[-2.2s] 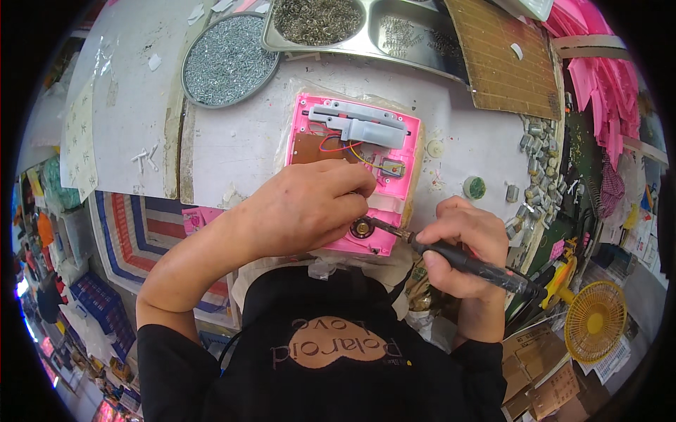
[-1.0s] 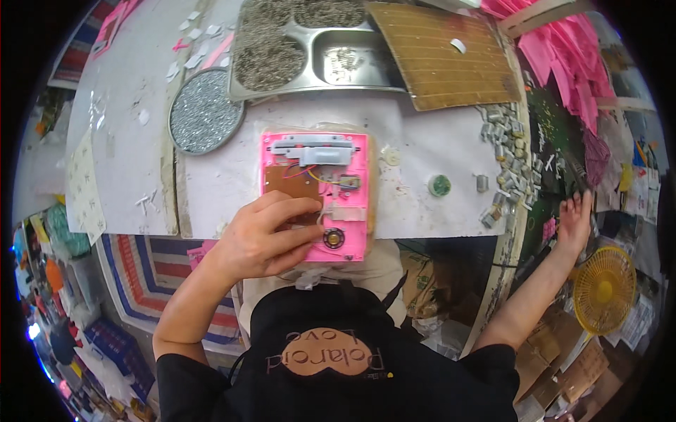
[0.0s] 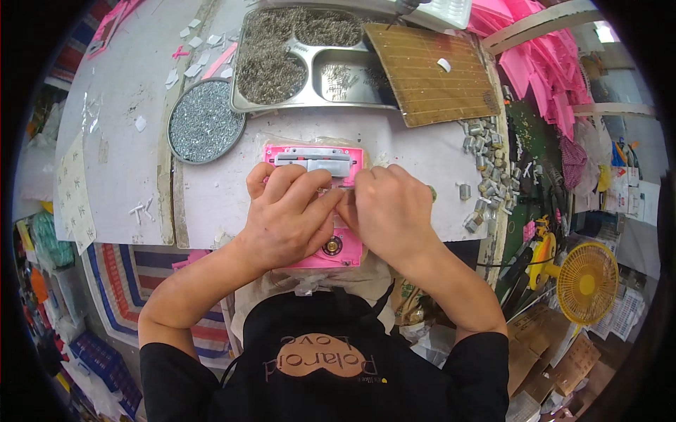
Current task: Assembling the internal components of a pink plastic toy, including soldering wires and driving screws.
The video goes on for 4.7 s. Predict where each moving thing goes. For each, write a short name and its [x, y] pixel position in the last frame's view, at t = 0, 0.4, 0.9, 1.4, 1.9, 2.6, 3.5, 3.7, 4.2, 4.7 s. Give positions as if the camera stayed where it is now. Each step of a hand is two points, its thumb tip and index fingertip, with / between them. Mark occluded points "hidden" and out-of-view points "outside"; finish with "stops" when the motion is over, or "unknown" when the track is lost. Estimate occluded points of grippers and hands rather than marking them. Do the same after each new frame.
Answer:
pink plastic back cover: hidden hidden hidden [528, 60] [562, 139] [331, 202] [319, 203] stops
left hand: [323, 213]/[339, 192] [321, 213]/[333, 191] [327, 207]/[332, 198] [337, 193]/[346, 180] [337, 184]/[346, 155] [304, 244]/[276, 169] [222, 180]/[219, 170] [208, 136]/[202, 134] [208, 130]/[201, 138] [278, 168]/[259, 173]
right hand: [349, 198]/[364, 194] [348, 193]/[361, 196] [484, 101]/[491, 85] [526, 80]/[533, 77] [578, 180]/[589, 170] [370, 247]/[391, 202] [351, 234]/[342, 204] [270, 152]/[275, 142] [220, 97]/[224, 93] [361, 148]/[368, 145]

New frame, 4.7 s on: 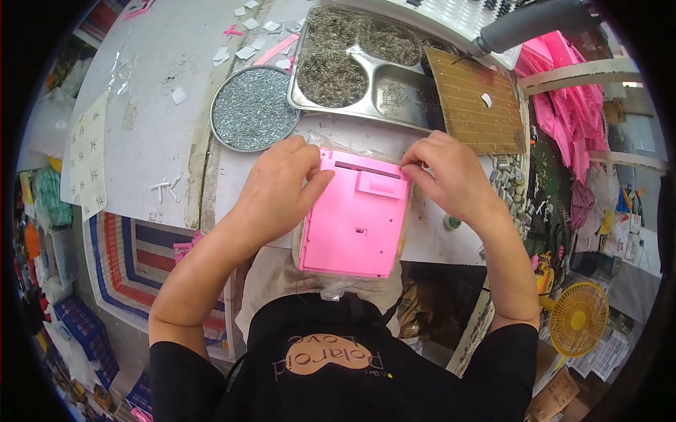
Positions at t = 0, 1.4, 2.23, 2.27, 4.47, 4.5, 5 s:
grey electric screwdriver: [536, 23] [536, 23] [479, 45] [472, 41] [501, 332] [504, 335] [514, 352]
left hand: [326, 173]/[307, 174] [370, 261]/[380, 251] [244, 113]/[240, 108] [244, 108]/[240, 104] [360, 285]/[350, 276] [364, 288]/[354, 281] [375, 295]/[359, 299]
right hand: [408, 169]/[414, 167] [385, 225]/[389, 212] [518, 16]/outside [512, 3]/outside [462, 354]/[469, 326] [467, 360]/[474, 331] [496, 390]/[502, 359]

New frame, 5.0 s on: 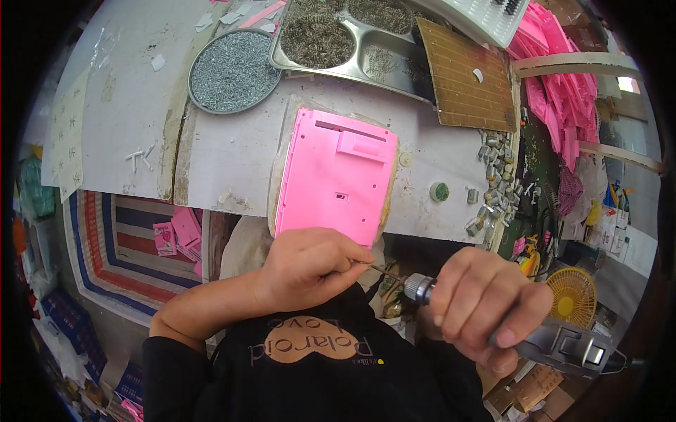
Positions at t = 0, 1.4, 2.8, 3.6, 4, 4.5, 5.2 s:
grey electric screwdriver: [520, 328] [451, 328] [544, 194] [510, 211] [490, 182] [434, 89] [435, 124]
left hand: [357, 268]/[340, 271] [328, 216]/[315, 213] [325, 221]/[316, 221] [329, 212]/[321, 198] [300, 182]/[293, 160] [228, 84]/[223, 84] [274, 148]/[273, 139]
right hand: [499, 373]/[504, 337] [388, 316]/[409, 301] [485, 187]/[484, 177] [490, 278]/[459, 211] [425, 209]/[404, 144] [324, 61]/[342, 55] [298, 115]/[325, 104]

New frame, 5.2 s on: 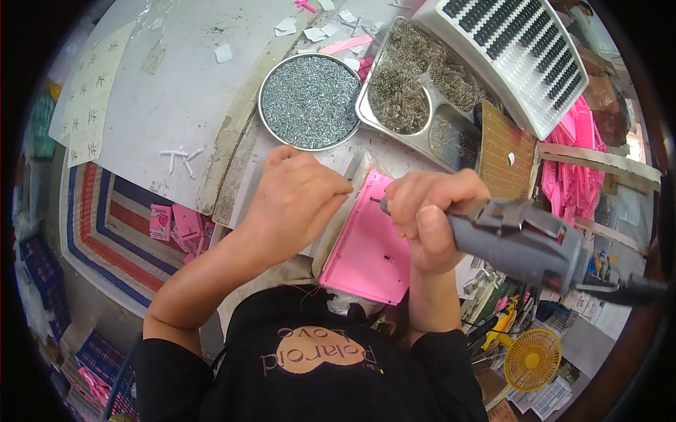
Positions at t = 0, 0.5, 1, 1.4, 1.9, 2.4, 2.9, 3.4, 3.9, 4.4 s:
pink toy body with wired components: [373, 242] [373, 242] [373, 242] [373, 242] [373, 242] [373, 242] [373, 242] [373, 242] [386, 249] [176, 262]
pink plastic back cover: [376, 238] [376, 238] [376, 238] [376, 238] [376, 238] [376, 238] [376, 238] [376, 238] [389, 247] [175, 260]
grey electric screwdriver: [489, 232] [504, 281] [445, 327] [435, 328] [469, 369] [416, 367] [529, 342] [522, 298] [536, 346] [557, 292]
left hand: [336, 197]/[341, 191] [347, 221]/[352, 211] [311, 116]/[311, 113] [331, 240]/[328, 235] [336, 270]/[340, 265] [315, 279]/[350, 259] [354, 272]/[381, 257] [373, 261]/[396, 248] [395, 219]/[413, 192] [167, 263]/[168, 272]
right hand: [410, 213]/[429, 206] [475, 312]/[464, 255] [358, 318]/[376, 302] [362, 326]/[377, 308] [423, 391]/[433, 354] [346, 361]/[358, 339] [501, 348]/[504, 316] [495, 293]/[488, 277] [523, 351]/[526, 327] [545, 292]/[538, 263]

